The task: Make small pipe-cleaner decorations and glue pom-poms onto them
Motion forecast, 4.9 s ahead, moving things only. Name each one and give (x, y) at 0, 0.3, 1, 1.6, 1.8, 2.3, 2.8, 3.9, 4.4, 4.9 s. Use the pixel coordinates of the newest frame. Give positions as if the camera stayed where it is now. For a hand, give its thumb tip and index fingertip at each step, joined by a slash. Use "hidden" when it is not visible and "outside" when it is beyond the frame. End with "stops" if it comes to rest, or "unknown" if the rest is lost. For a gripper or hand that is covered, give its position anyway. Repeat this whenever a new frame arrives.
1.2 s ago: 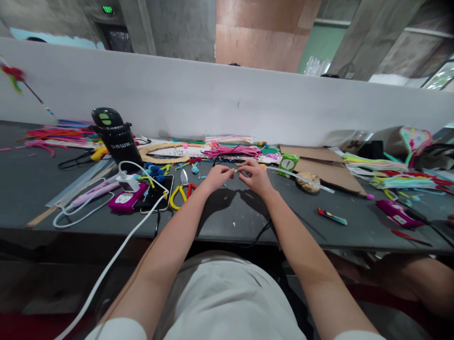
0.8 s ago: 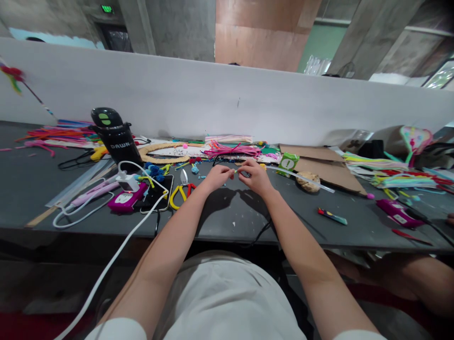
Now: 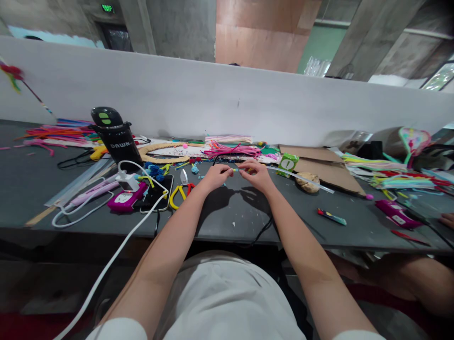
yellow hot glue gun: (263, 168) (263, 168) (263, 168) (263, 168) (262, 172) (252, 165) (250, 167) (250, 167) (251, 167) (255, 165)
small green and blue pipe-cleaner decoration: (236, 170) (235, 170) (230, 168) (230, 168) (229, 168) (224, 162) stops
left hand: (232, 171)/(232, 177) (233, 172)/(232, 178) (228, 168)/(226, 177) (229, 167)/(223, 177) (229, 167)/(223, 177) (224, 161)/(220, 173) stops
right hand: (241, 171)/(238, 169) (239, 172)/(237, 171) (245, 174)/(245, 177) (260, 182)/(275, 187) (258, 181)/(268, 181) (247, 171)/(250, 177) (246, 176)/(249, 181) (247, 176)/(251, 179) (248, 176)/(251, 178) (252, 172)/(254, 177)

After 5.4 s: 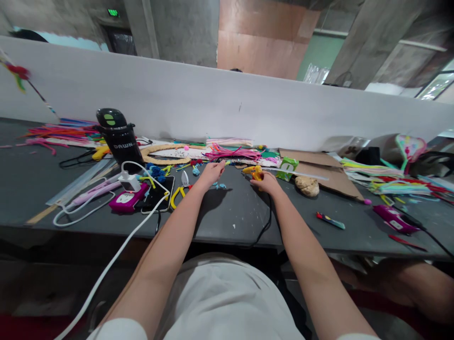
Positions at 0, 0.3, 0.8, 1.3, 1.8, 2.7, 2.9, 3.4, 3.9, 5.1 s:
small green and blue pipe-cleaner decoration: (227, 162) (227, 163) (227, 164) (228, 164) (228, 163) (233, 164) (233, 164) (233, 166) (236, 165) (238, 167)
tiny light blue fuzzy piece: hidden hidden (224, 186) (222, 187) (231, 174) (232, 171) (232, 171) (232, 169) (239, 166) (239, 167)
left hand: (226, 161)/(220, 172) (225, 161)/(220, 172) (226, 161)/(221, 173) (227, 162)/(221, 173) (227, 162)/(225, 173) (232, 165)/(226, 176) (233, 165)/(228, 175) (233, 163)/(228, 174) (234, 163)/(227, 174) (237, 167)/(228, 176)
right hand: (250, 181)/(257, 179) (258, 179)/(271, 182) (224, 188)/(223, 187) (222, 188)/(222, 187) (232, 176)/(232, 176) (232, 172)/(233, 176) (232, 171)/(233, 176) (233, 172)/(233, 174) (242, 166)/(241, 170) (241, 167)/(242, 173)

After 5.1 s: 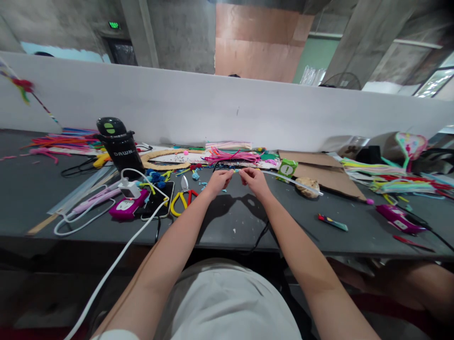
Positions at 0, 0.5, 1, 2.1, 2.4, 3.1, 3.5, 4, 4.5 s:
small green and blue pipe-cleaner decoration: (236, 171) (236, 171) (235, 172) (174, 173) (174, 174) (175, 172) (175, 172) (191, 167) (230, 175)
left hand: (236, 170)/(227, 180) (235, 169)/(226, 179) (236, 171)/(226, 181) (169, 170)/(174, 176) (170, 170)/(175, 177) (173, 171)/(177, 177) (171, 170)/(176, 177) (189, 168)/(191, 177) (230, 173)/(222, 186)
right hand: (239, 171)/(241, 176) (240, 171)/(242, 170) (240, 174)/(237, 172) (175, 190)/(180, 186) (175, 192)/(176, 189) (175, 189)/(177, 189) (175, 186)/(179, 187) (210, 183)/(213, 180) (235, 177)/(234, 169)

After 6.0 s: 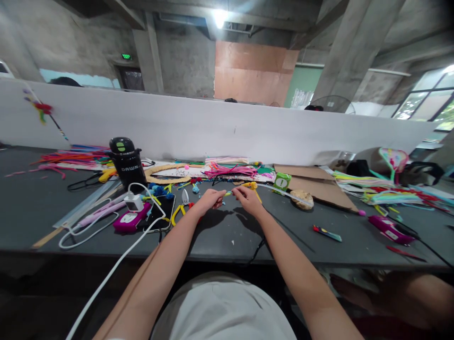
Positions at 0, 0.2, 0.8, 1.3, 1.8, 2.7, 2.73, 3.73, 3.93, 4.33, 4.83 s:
yellow hot glue gun: (252, 187) (252, 187) (252, 187) (252, 187) (252, 187) hidden hidden (245, 190) (243, 193) stops
small green and blue pipe-cleaner decoration: (228, 194) (229, 194) (229, 194) (229, 192) (230, 193) (226, 189) stops

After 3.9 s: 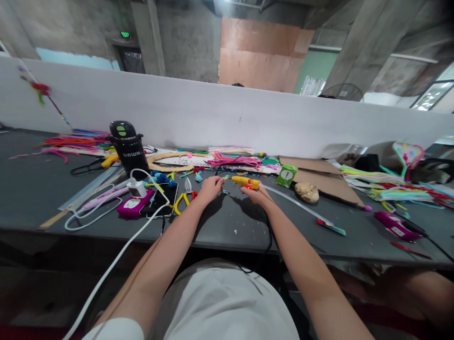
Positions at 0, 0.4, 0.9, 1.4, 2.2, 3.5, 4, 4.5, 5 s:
yellow hot glue gun: (247, 183) (246, 183) (246, 183) (247, 182) (247, 183) (257, 182) stops
small green and blue pipe-cleaner decoration: (226, 178) (227, 178) (228, 179) (228, 178) (227, 178) (213, 167) (217, 168) (224, 175) (229, 177)
left hand: (224, 179)/(224, 187) (225, 180)/(225, 187) (226, 179)/(225, 187) (226, 179)/(225, 187) (226, 179)/(225, 187) (212, 168)/(214, 176) (217, 170)/(217, 179) (223, 176)/(221, 186) (227, 179)/(225, 185)
right hand: (242, 189)/(244, 193) (242, 189)/(245, 192) (243, 190)/(246, 192) (243, 190)/(246, 193) (244, 190)/(247, 192) (262, 194)/(273, 196) (225, 191)/(225, 190) (225, 186)/(226, 188) (229, 185)/(228, 187)

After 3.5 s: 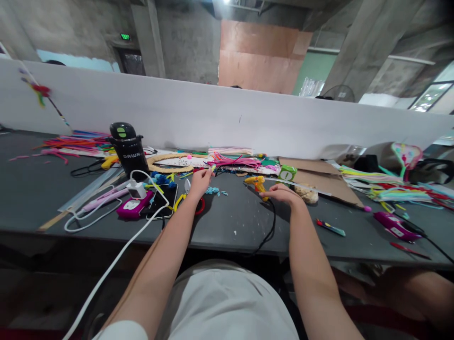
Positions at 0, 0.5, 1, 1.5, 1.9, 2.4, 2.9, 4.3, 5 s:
small green and blue pipe-cleaner decoration: (213, 168) (217, 169) (223, 176) (228, 178) (229, 176) (229, 177) (229, 177) (233, 179) (233, 180)
tiny light blue fuzzy piece: (225, 193) (222, 192) (225, 188) (228, 185) (227, 184) (229, 181) (227, 182) (235, 178) (235, 179)
left hand: (212, 169)/(213, 177) (216, 171)/(216, 180) (222, 177)/(220, 187) (226, 180)/(225, 186) (227, 179)/(226, 187) (227, 179)/(225, 188) (229, 177)/(226, 187) (233, 181)/(231, 189) (232, 180)/(230, 188)
right hand: (261, 194)/(272, 197) (225, 192)/(224, 190) (225, 187)/(225, 189) (229, 186)/(227, 188) (228, 185)/(230, 191) (228, 183)/(230, 189) (228, 185)/(228, 187) (238, 178)/(236, 180) (238, 177)/(237, 176)

